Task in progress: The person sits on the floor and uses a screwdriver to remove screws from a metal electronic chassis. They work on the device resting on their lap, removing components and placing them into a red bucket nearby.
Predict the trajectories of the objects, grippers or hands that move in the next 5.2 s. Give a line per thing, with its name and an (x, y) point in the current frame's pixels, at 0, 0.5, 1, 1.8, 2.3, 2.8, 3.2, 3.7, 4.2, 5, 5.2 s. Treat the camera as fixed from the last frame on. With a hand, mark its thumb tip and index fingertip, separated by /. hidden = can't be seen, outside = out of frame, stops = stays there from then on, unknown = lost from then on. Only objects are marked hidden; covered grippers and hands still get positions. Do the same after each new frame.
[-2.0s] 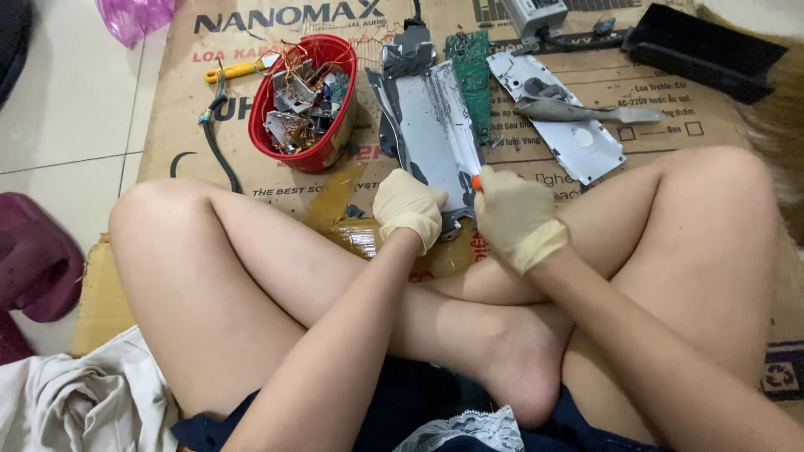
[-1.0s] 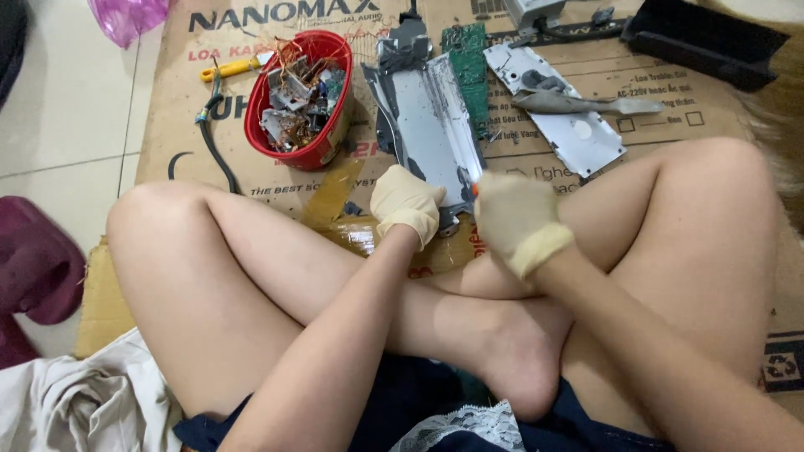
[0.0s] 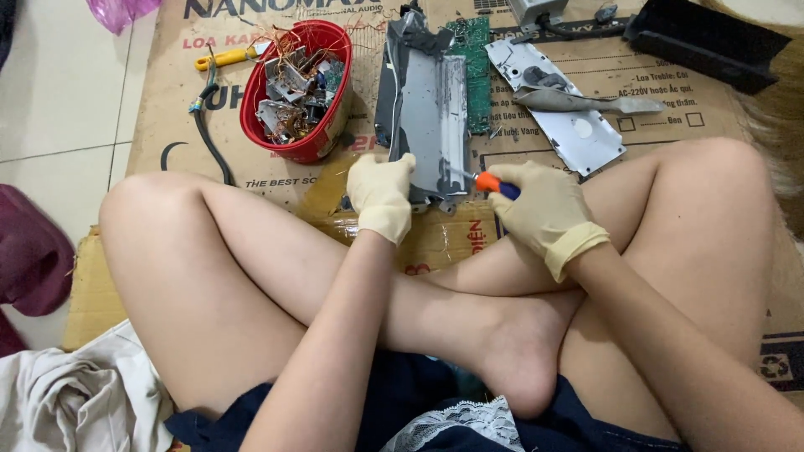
orange and blue screwdriver: (490, 183) (519, 152) (501, 198) (494, 200) (490, 201) (488, 202) (488, 199) (485, 201) (483, 193) (494, 170) (493, 173)
gray metal chassis: (427, 110) (428, 113) (444, 101) (440, 106) stops
left hand: (407, 168)/(400, 169) (435, 190)/(414, 188) (426, 191)/(424, 190) (416, 201)/(416, 198) (412, 187)/(417, 192) (411, 185)/(419, 202) (410, 187)/(416, 205) (409, 186)/(418, 197) (427, 183)/(422, 198) (442, 190)/(423, 187) (443, 186)/(425, 184)
right hand: (492, 201)/(487, 175) (522, 169)/(514, 147) (509, 207)/(493, 182) (505, 209)/(486, 183) (498, 210)/(482, 187) (501, 209)/(478, 184) (499, 207)/(478, 185) (494, 207)/(477, 188) (496, 191)/(487, 189) (504, 171)/(500, 165) (503, 173)/(499, 167)

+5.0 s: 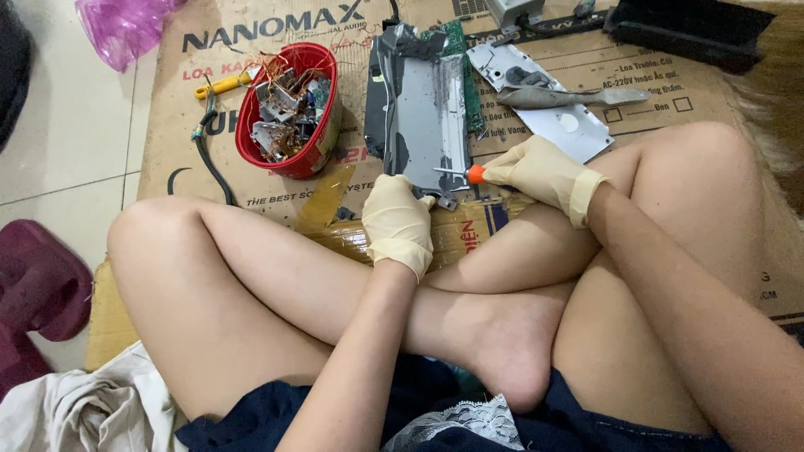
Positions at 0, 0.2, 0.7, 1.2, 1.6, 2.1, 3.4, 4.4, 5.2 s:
orange and blue screwdriver: (479, 173) (478, 177) (478, 177) (478, 177) (477, 175) (477, 175) (484, 198) stops
left hand: (429, 196)/(411, 195) (430, 192)/(414, 192) (444, 191)/(431, 192) (427, 184)/(418, 184) (399, 170)/(401, 175) (378, 178)/(390, 176) (427, 203)/(419, 207) stops
right hand: (488, 173)/(485, 168) (487, 176)/(484, 170) (484, 176)/(483, 172) (483, 177)/(483, 173) (484, 176)/(484, 171) (486, 175)/(485, 170) (490, 209)/(479, 187) (488, 207)/(475, 184) (492, 207)/(482, 186)

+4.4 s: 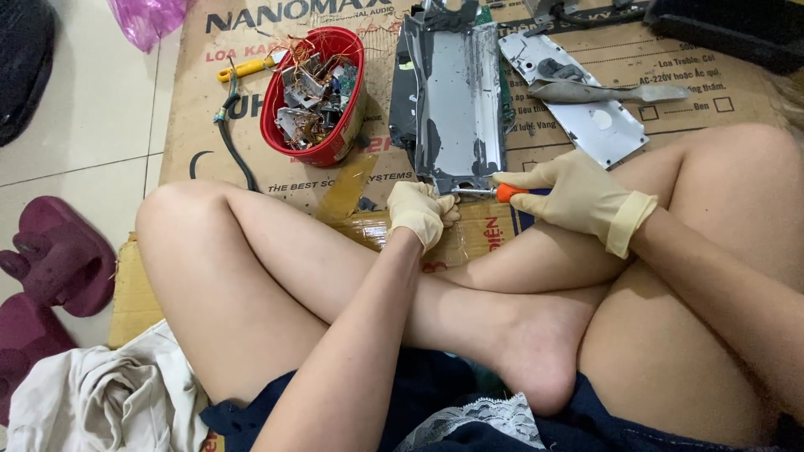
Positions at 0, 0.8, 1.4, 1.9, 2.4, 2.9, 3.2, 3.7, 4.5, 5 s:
gray metal chassis: (457, 98) (459, 99) (472, 103) (475, 104) (472, 101) (473, 101) (473, 103) (472, 101) (475, 111) (478, 106)
left hand: (448, 195)/(440, 195) (450, 193)/(440, 195) (455, 199)/(446, 202) (449, 197)/(446, 204) (459, 207)/(451, 210) (449, 198)/(447, 205) (451, 198)/(448, 203) (447, 195)/(445, 200) (461, 211)/(451, 213) (462, 211)/(450, 208)
right hand: (515, 204)/(502, 179) (518, 203)/(508, 181) (519, 196)/(501, 177) (516, 203)/(503, 186) (516, 203)/(501, 186) (513, 202)/(497, 180) (511, 175)/(506, 190) (516, 197)/(507, 184) (518, 194)/(510, 184) (510, 201)/(506, 189)

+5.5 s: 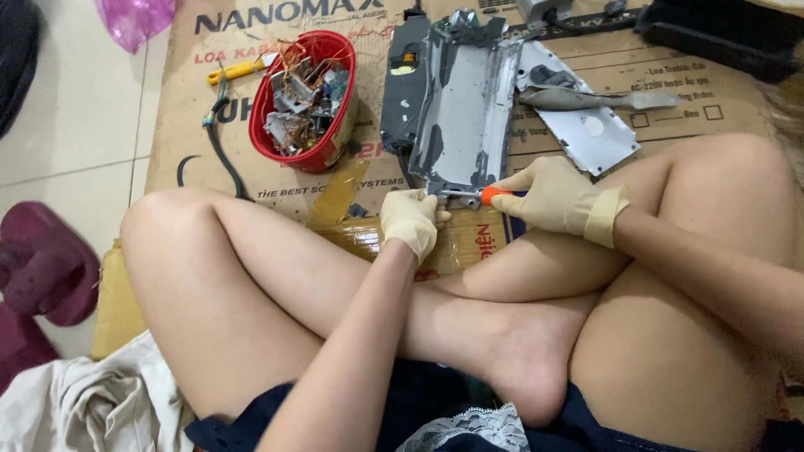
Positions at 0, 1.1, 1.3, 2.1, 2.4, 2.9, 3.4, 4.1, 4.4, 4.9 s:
orange and blue screwdriver: (492, 196) (481, 194) (478, 191) (488, 184) (493, 172) (494, 187) (472, 185) (479, 193) (476, 197) (483, 164)
right hand: (497, 205)/(496, 191) (485, 200)/(483, 193) (484, 203)/(481, 179) (489, 170)/(492, 192) (500, 156)/(501, 182) (498, 194)/(497, 183) (476, 183)/(483, 187) (480, 196)/(482, 193) (477, 199)/(482, 196) (489, 168)/(488, 169)

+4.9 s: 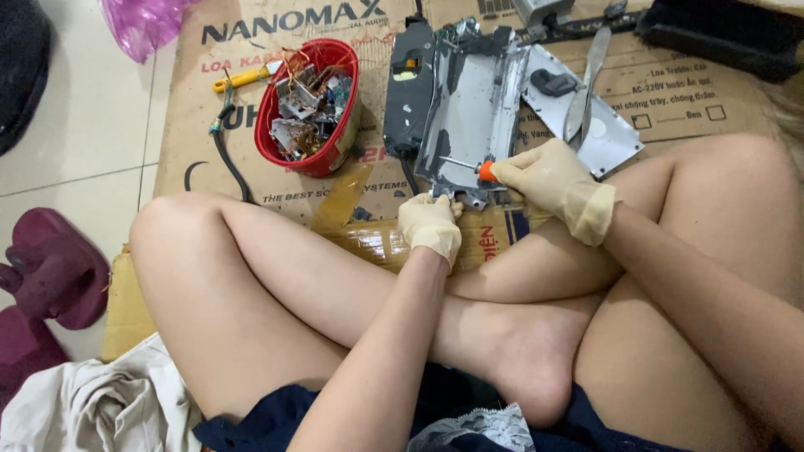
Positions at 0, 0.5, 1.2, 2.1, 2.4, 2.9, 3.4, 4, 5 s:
orange and blue screwdriver: (489, 171) (492, 198) (483, 202) (493, 172) (495, 196) (476, 201) (478, 190) (451, 197) (490, 195)
left hand: (440, 197)/(443, 201) (439, 199)/(442, 201) (434, 203)/(440, 201) (438, 202)/(443, 203) (438, 199)/(445, 199) (439, 206)/(446, 205) (431, 205)/(442, 206) (448, 207)/(447, 206) (454, 205)/(457, 211)
right hand: (495, 174)/(494, 175) (497, 208)/(495, 192) (486, 206)/(482, 192) (488, 151)/(505, 191) (495, 200)/(496, 189) (478, 200)/(490, 222) (483, 192)/(487, 189) (457, 202)/(457, 198) (494, 198)/(499, 196)

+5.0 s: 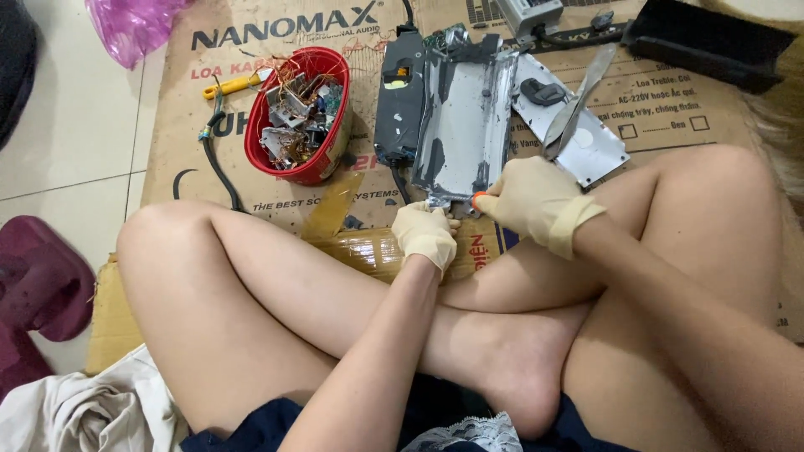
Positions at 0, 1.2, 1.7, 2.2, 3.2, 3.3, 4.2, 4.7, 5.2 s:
orange and blue screwdriver: (479, 201) (481, 200) (469, 197) (477, 198) (522, 180) (510, 181) (480, 202) (491, 189) (474, 176)
left hand: (444, 210)/(448, 217) (444, 213)/(448, 219) (452, 220)/(446, 218) (448, 213)/(448, 218) (441, 202)/(441, 210) (437, 204)/(436, 208) (435, 210)/(447, 220) (433, 213)/(449, 216) (430, 218)/(441, 223)
right hand: (483, 204)/(488, 202) (482, 202)/(493, 199) (468, 200)/(477, 201) (476, 198)/(486, 197) (527, 181)/(526, 172) (515, 181)/(513, 174) (479, 205)/(484, 201) (494, 190)/(495, 185) (477, 181)/(479, 174)

